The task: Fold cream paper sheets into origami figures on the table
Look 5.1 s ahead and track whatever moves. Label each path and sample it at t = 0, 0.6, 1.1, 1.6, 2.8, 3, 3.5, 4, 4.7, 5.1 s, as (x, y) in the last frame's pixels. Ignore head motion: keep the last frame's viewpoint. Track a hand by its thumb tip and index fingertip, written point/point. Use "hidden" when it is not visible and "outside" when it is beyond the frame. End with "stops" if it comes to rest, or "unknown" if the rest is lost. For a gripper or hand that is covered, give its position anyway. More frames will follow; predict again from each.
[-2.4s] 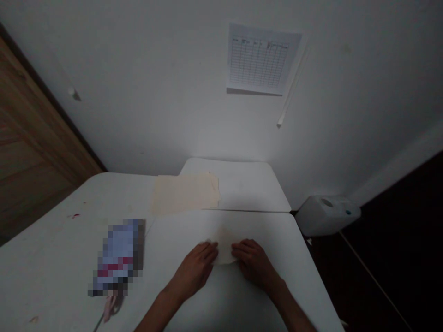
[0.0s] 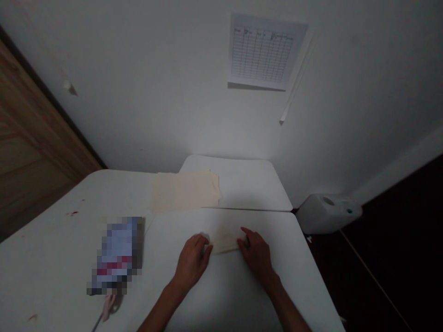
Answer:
left hand: (211, 246)/(210, 248) (211, 245)/(209, 247) (212, 246)/(210, 247) (211, 245)/(210, 247) (214, 264)/(225, 254) (214, 263)/(224, 254) (214, 262)/(224, 254) (214, 261)/(223, 249) (215, 248)/(216, 240) (210, 266)/(221, 253)
right hand: (241, 240)/(242, 228) (235, 254)/(228, 248) (231, 262)/(224, 254) (231, 261)/(224, 254) (239, 258)/(232, 251) (244, 258)/(237, 250) (257, 254)/(251, 248) (237, 259)/(230, 252) (230, 260)/(224, 251) (231, 259)/(224, 252)

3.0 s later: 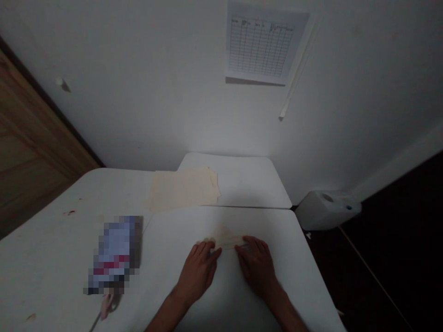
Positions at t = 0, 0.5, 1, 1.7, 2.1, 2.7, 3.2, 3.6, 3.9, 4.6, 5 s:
left hand: (213, 260)/(223, 251) (212, 260)/(223, 251) (213, 259)/(221, 247) (214, 245)/(215, 237) (209, 263)/(220, 250) (208, 268)/(215, 251) (193, 269)/(196, 253) (216, 270)/(222, 246) (216, 270)/(222, 246) (205, 260)/(206, 244) (209, 246)/(209, 235)
right hand: (243, 255)/(236, 247) (255, 251)/(250, 245) (236, 256)/(229, 249) (229, 257)/(223, 249) (230, 256)/(222, 249) (230, 256)/(223, 249) (230, 257)/(223, 250) (229, 257)/(222, 250) (225, 260)/(218, 244) (246, 255)/(244, 241) (233, 244)/(231, 227)

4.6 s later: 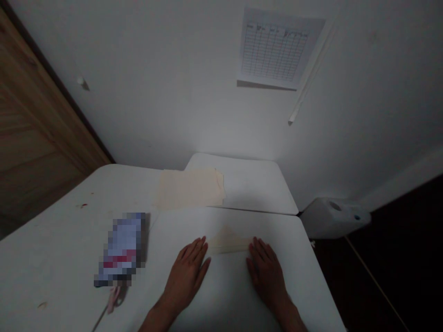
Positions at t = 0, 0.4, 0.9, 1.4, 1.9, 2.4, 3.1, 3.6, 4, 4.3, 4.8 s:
left hand: (209, 262)/(211, 246) (213, 248)/(214, 237) (212, 249)/(214, 239) (211, 247)/(211, 247) (210, 254)/(219, 249) (207, 261)/(220, 254) (213, 263)/(216, 264) (215, 256)/(215, 262) (214, 255)/(212, 257) (205, 274)/(212, 268) (205, 276)/(216, 264)
right hand: (250, 260)/(248, 245) (238, 248)/(236, 231) (238, 247)/(234, 230) (239, 245)/(240, 244) (245, 249)/(237, 247) (233, 258)/(225, 249) (234, 256)/(226, 250) (226, 263)/(220, 264) (225, 265)/(216, 264) stops

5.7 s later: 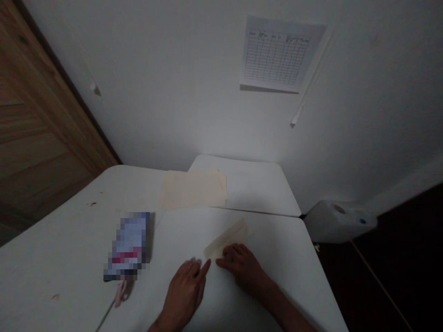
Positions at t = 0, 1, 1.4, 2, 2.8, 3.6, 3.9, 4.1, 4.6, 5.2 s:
left hand: (201, 276)/(211, 262) (200, 274)/(209, 260) (202, 270)/(212, 259) (228, 270)/(232, 259) (235, 264)/(237, 255) (237, 250)/(236, 255) (235, 250)/(235, 255) (235, 249)/(235, 255) (234, 247)/(235, 250) (234, 253)/(238, 249)
right hand: (225, 266)/(216, 263) (236, 269)/(223, 263) (248, 259)/(237, 252) (251, 246)/(249, 229) (243, 244)/(239, 228) (251, 243)/(248, 228) (251, 253)/(244, 249) (247, 260)/(239, 254) (247, 259)/(239, 249) (247, 259)/(240, 249)

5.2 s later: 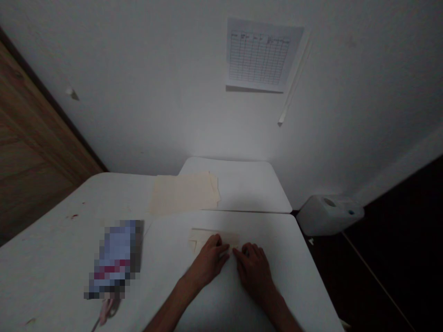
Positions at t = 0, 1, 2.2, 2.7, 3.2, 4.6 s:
folded cream paper sheet: (215, 241) (214, 239) (215, 243) (217, 255) (219, 258) (221, 263)
left hand: (228, 255)/(232, 251) (228, 254)/(230, 260) (223, 261)/(235, 255) (198, 248)/(201, 238) (196, 252)/(204, 252) (207, 265)/(223, 256)
right hand: (241, 260)/(234, 250) (241, 258)/(236, 247) (237, 245)/(234, 233) (237, 245)/(234, 245) (244, 248)/(235, 249) (230, 259)/(219, 256)

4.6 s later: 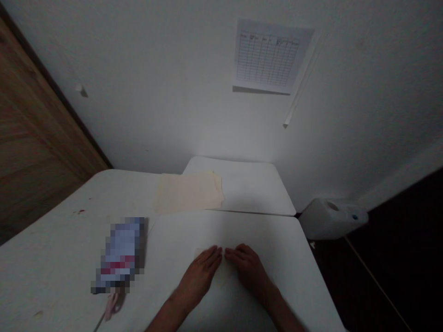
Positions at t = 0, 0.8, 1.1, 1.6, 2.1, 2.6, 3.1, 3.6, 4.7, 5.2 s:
folded cream paper sheet: (224, 264) (221, 264) (223, 262) (222, 264) (226, 235) (227, 246) (224, 246) (228, 245) (218, 246) (215, 247)
left hand: (209, 265)/(226, 256) (207, 280)/(211, 258) (206, 263)/(208, 260) (204, 262)/(209, 255) (205, 245)/(211, 242) (205, 265)/(215, 255) (209, 268)/(218, 256) (210, 254)/(215, 258) (208, 254)/(209, 260) (196, 262)/(210, 253)
right hand: (233, 260)/(222, 256) (248, 269)/(234, 259) (242, 261)/(240, 259) (238, 257)/(235, 253) (247, 240)/(242, 240) (247, 258)/(239, 250) (238, 268)/(233, 251) (252, 254)/(249, 253) (217, 250)/(214, 254) (217, 251)/(210, 248)

